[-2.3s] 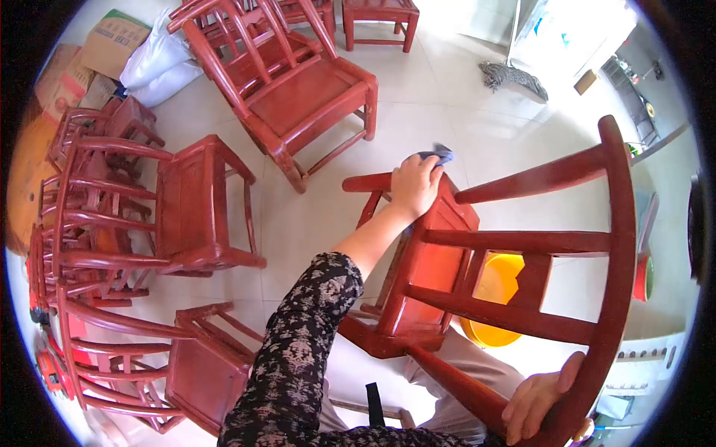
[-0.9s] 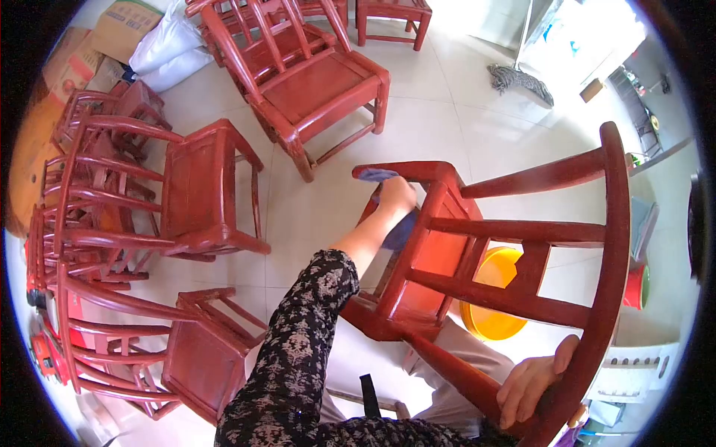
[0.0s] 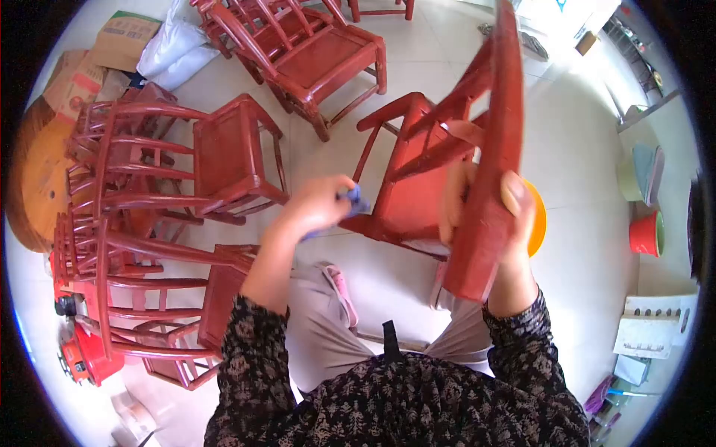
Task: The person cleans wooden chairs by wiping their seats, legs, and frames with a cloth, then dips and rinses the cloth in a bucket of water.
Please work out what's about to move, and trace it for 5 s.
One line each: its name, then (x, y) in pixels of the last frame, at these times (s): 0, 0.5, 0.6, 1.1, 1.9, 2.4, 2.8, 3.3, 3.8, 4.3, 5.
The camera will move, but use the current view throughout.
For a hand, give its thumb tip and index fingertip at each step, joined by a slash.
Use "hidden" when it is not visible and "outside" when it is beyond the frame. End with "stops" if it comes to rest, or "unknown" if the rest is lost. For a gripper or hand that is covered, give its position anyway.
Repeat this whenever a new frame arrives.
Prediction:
red wooden chair: (423, 179) (399, 163) (399, 164) (398, 164) (406, 137) (392, 161) (354, 165) (332, 155) (319, 159) (320, 161) (332, 157)
blue cloth: (349, 203) (375, 249) (373, 254) (394, 252) (458, 169) (486, 181) (438, 214) (417, 198) (431, 203) (380, 238) (396, 196)
left hand: (349, 198)/(355, 184) (398, 230)/(387, 218) (395, 226)/(387, 222) (381, 177)/(377, 180) (398, 146)/(396, 155) (349, 146)/(347, 161) (298, 150)/(300, 163) (270, 159)/(273, 172) (257, 160)/(262, 171) (273, 155)/(276, 167) (295, 151)/(293, 163)
right hand: (514, 167)/(456, 130) (434, 219)/(444, 199) (376, 273)/(408, 228) (417, 250)/(418, 238) (423, 192)/(432, 174) (492, 182)/(489, 171) (448, 219)/(454, 202) (428, 198)/(431, 189) (443, 190)/(444, 186) (393, 237)/(383, 219) (401, 205)/(396, 182)

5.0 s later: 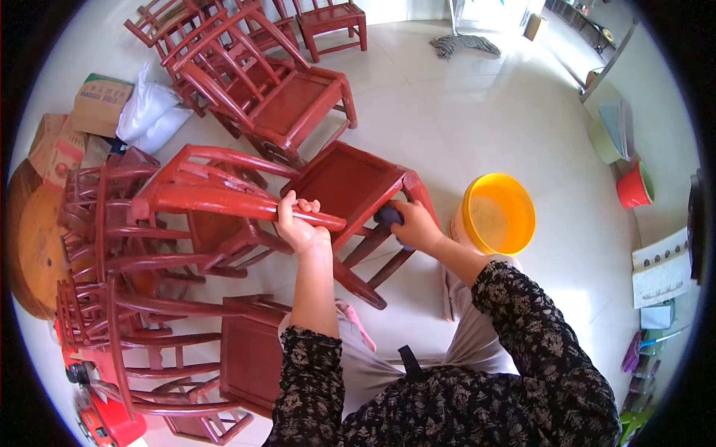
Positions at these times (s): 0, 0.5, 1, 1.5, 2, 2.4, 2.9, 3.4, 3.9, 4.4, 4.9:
red wooden chair: (324, 192) (334, 191) (333, 189) (329, 188) (328, 190) (329, 187) (326, 189) (326, 190) (324, 186) (308, 191) (295, 197)
blue cloth: (389, 218) (397, 209) (398, 214) (391, 238) (399, 243) (401, 247) (394, 239) (400, 216) (381, 226) (372, 229) (361, 248)
left hand: (289, 193)/(290, 204) (302, 186)/(302, 197) (306, 184)/(304, 194) (308, 184)/(304, 192) (307, 184)/(304, 191) (306, 184)/(303, 192) (295, 184)/(297, 194) (292, 186)/(292, 191) (290, 184)/(285, 191) (282, 194)/(277, 201) (263, 201)/(260, 207)
right hand: (395, 225)/(386, 205) (408, 219)/(398, 199) (402, 216)/(394, 201) (398, 233)/(387, 223) (404, 240)/(386, 224) (400, 235)/(385, 221) (397, 231)/(383, 219) (405, 220)/(393, 204) (391, 235)/(375, 216) (386, 231)/(370, 209) (375, 247)/(359, 220)

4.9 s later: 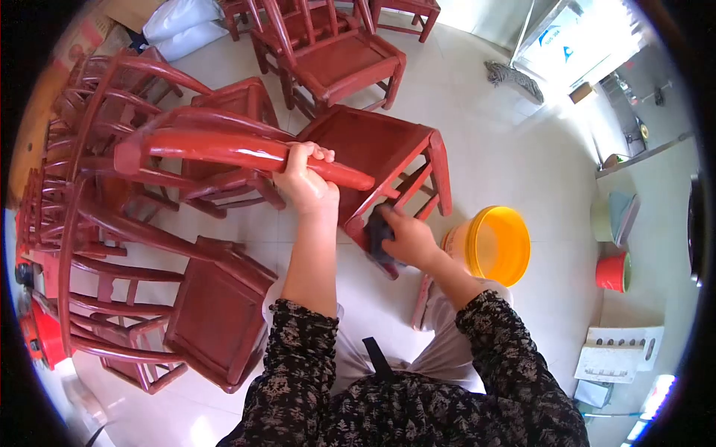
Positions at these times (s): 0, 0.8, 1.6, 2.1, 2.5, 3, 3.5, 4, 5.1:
red wooden chair: (347, 154) (355, 154) (356, 155) (360, 155) (355, 153) (339, 157) (361, 158) stops
blue cloth: (378, 232) (385, 222) (406, 234) (376, 237) (388, 225) (426, 197) (379, 218) (432, 201) (400, 230)
left hand: (308, 143)/(301, 150) (318, 143)/(314, 151) (310, 140)/(308, 149) (312, 141)/(308, 150) (308, 143)/(301, 152) (280, 145)/(280, 154) (295, 143)/(294, 151) (283, 144)/(283, 150) (286, 144)/(285, 153)
right hand: (393, 237)/(386, 203) (395, 230)/(388, 202) (417, 230)/(410, 204) (380, 243)/(374, 220) (402, 229)/(393, 203) (437, 197)/(434, 174) (386, 202)/(389, 180) (442, 193)/(445, 177) (420, 232)/(411, 217)

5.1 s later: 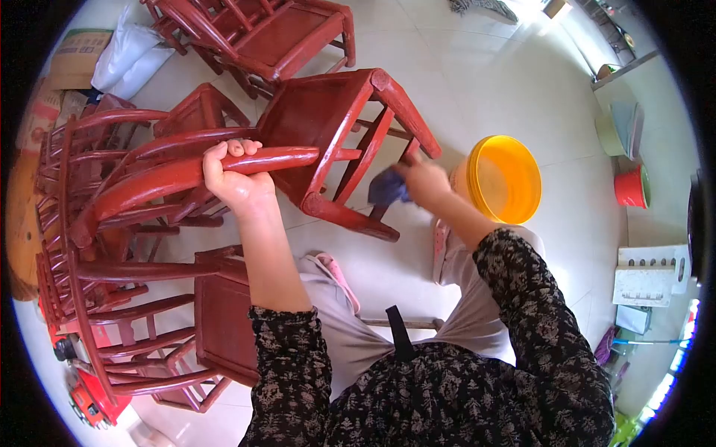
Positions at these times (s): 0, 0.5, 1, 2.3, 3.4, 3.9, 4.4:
red wooden chair: (304, 132) (305, 137) (307, 133) (309, 135) hidden (314, 143) (317, 144)
blue cloth: (388, 188) (374, 228) (350, 222) (321, 236) (402, 254) (374, 253) (371, 222)
left hand: (220, 144)/(224, 152) (214, 142)/(218, 149) (261, 126)/(262, 137) (257, 140)/(258, 154) unknown
right hand: (410, 185)/(397, 170) (395, 227)/(378, 218) (352, 226)/(336, 205) (328, 236)/(317, 210) (404, 247)/(398, 238) (375, 228)/(375, 232) (343, 230)/(346, 206)

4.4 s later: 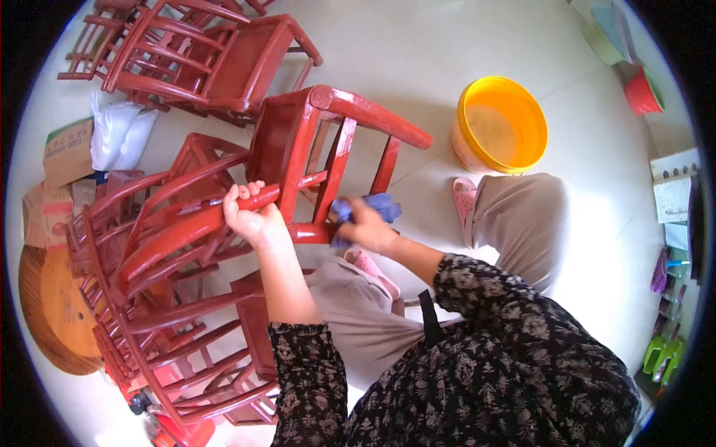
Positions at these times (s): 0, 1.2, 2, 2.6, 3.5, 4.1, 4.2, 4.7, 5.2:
red wooden chair: (280, 162) (285, 151) (314, 157) (317, 149) (329, 149) (316, 149) (317, 151) (319, 164) (328, 153)
blue cloth: (367, 212) (420, 158) (395, 152) (396, 166) (401, 141) (396, 124) (394, 127) (388, 137) (383, 147)
left hand: (230, 186)/(238, 198) (229, 185)/(233, 200) (230, 180)/(241, 196) (238, 185)/(237, 187) (264, 190)/(263, 204) (264, 206)/(265, 212) (263, 208)/(264, 213) (276, 225)/(274, 228) (363, 183)/(334, 158)
right hand: (340, 229)/(341, 204) (425, 137)/(420, 134) (389, 145)/(381, 152) (392, 167)/(382, 169) (400, 119)/(391, 123) (393, 115)/(389, 121) (390, 118)/(384, 124) (382, 128)/(378, 136) (380, 139)/(380, 143)

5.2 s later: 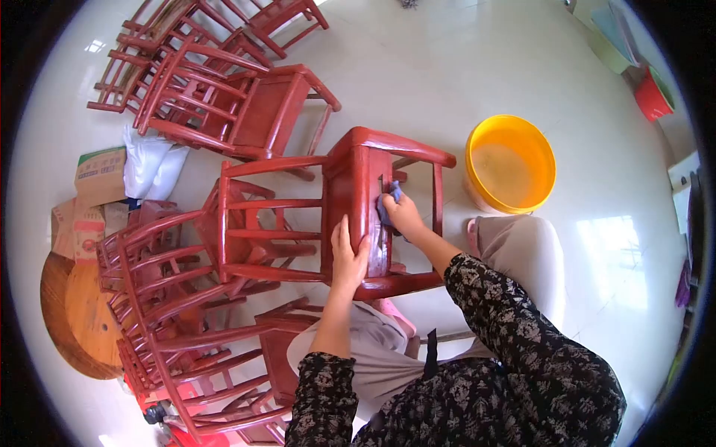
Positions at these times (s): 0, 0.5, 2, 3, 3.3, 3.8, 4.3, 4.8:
blue cloth: (388, 203) (392, 172) (385, 199) (435, 150) (423, 145) (427, 225) (433, 198) (434, 261)
right hand: (385, 196)/(386, 199) (370, 172)/(383, 153) (384, 204)/(389, 193) (421, 144)/(421, 147) (430, 149)/(434, 151) (429, 235)/(429, 220) (431, 185)/(443, 186) (423, 243)/(434, 241)

